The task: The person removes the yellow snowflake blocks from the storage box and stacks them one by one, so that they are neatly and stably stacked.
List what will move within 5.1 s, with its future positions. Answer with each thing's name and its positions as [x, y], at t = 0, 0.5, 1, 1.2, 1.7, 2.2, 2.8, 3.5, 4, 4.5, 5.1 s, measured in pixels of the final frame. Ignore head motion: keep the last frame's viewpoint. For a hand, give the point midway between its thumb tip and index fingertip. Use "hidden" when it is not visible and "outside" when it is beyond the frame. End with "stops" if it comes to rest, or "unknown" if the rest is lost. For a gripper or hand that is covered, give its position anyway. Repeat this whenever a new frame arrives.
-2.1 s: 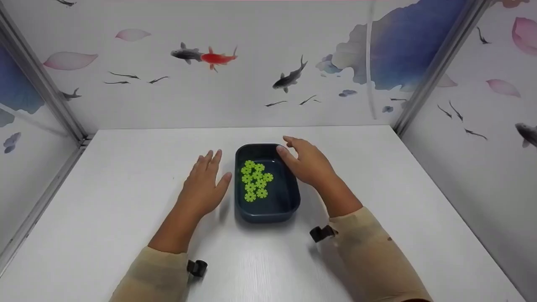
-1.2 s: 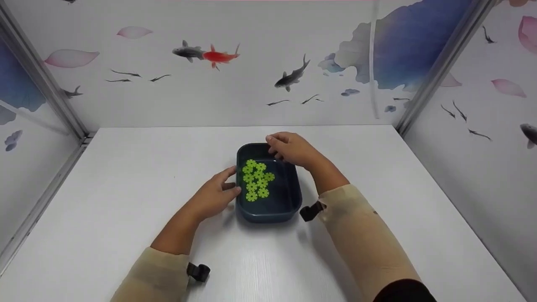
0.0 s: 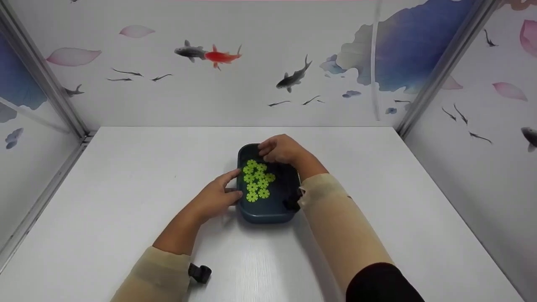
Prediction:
yellow snowflake block: [262, 168] [262, 168] [262, 168] [262, 167] [262, 168] [260, 164] [261, 147] [296, 147] [310, 159] [313, 168] [314, 169]
right hand: [265, 156] [265, 160] [266, 162] [267, 163] [266, 166] [264, 160] [267, 141] [302, 140] [317, 153] [322, 161] [322, 163]

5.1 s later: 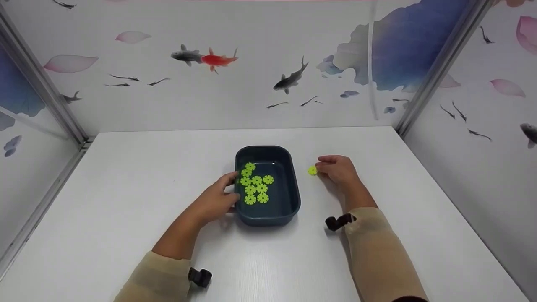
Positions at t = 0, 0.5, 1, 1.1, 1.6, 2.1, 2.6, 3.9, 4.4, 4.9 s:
yellow snowflake block: [268, 180] [268, 180] [268, 180] [268, 180] [268, 180] [268, 180] [268, 180] [264, 177] [263, 175] [258, 164]
right hand: [321, 164] [322, 162] [305, 152] [300, 152] [275, 146] [264, 158] [264, 168] [265, 176] [265, 174] [260, 160]

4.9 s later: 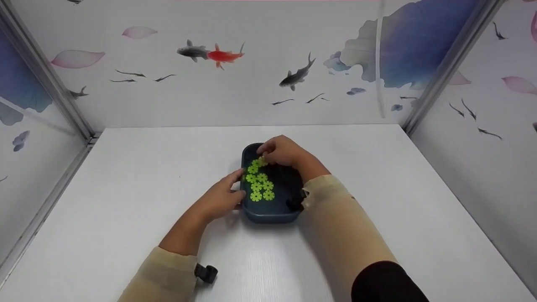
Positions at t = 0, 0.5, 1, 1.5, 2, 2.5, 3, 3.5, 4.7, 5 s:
yellow snowflake block: [263, 161] [268, 145] [299, 147] [315, 158] [318, 166] stops
right hand: [265, 157] [273, 140] [305, 144] [322, 155] [327, 164] [327, 165] [325, 160] [295, 150] [261, 167] [262, 171]

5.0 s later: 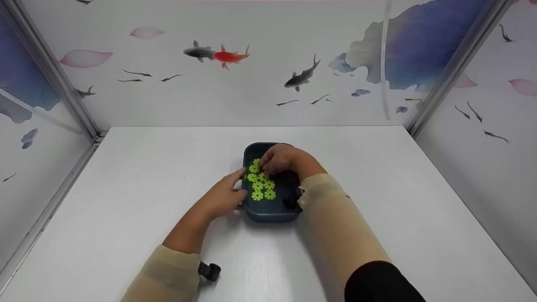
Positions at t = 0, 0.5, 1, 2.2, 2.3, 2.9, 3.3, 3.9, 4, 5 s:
yellow snowflake block: [263, 177] [263, 177] [263, 174] [259, 148] [265, 146] [304, 151] [316, 154] [321, 167] stops
right hand: [267, 171] [267, 176] [267, 174] [265, 146] [270, 144] [310, 148] [321, 151] [330, 164] stops

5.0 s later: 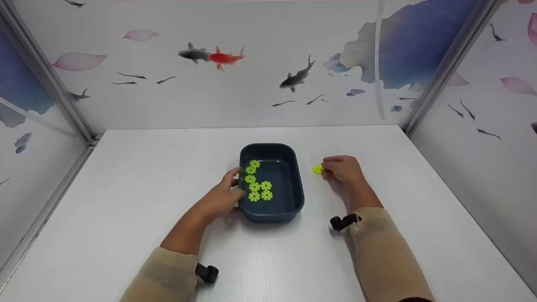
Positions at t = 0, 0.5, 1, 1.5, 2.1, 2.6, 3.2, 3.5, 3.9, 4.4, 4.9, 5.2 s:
yellow snowflake block: [266, 185] [266, 185] [266, 185] [266, 185] [266, 185] [263, 182] [263, 178] [259, 173] [258, 157] [292, 152] [312, 162] [319, 166]
right hand: [326, 163] [294, 155] [267, 159] [266, 175] [266, 182] [266, 181] [266, 180] [262, 174] [263, 155] [297, 150] [318, 159] [326, 162]

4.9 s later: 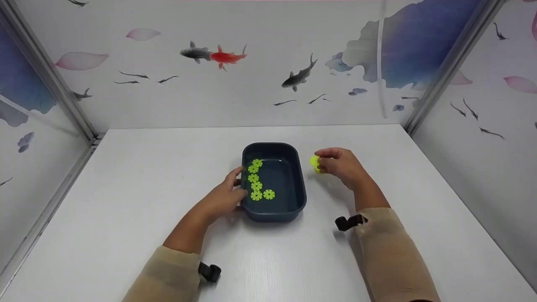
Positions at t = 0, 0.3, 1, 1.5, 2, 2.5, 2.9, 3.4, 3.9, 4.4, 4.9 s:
right hand: [320, 158] [328, 162] [329, 165] [329, 165] [318, 154] [277, 151] [268, 168] [269, 182] [269, 189] stops

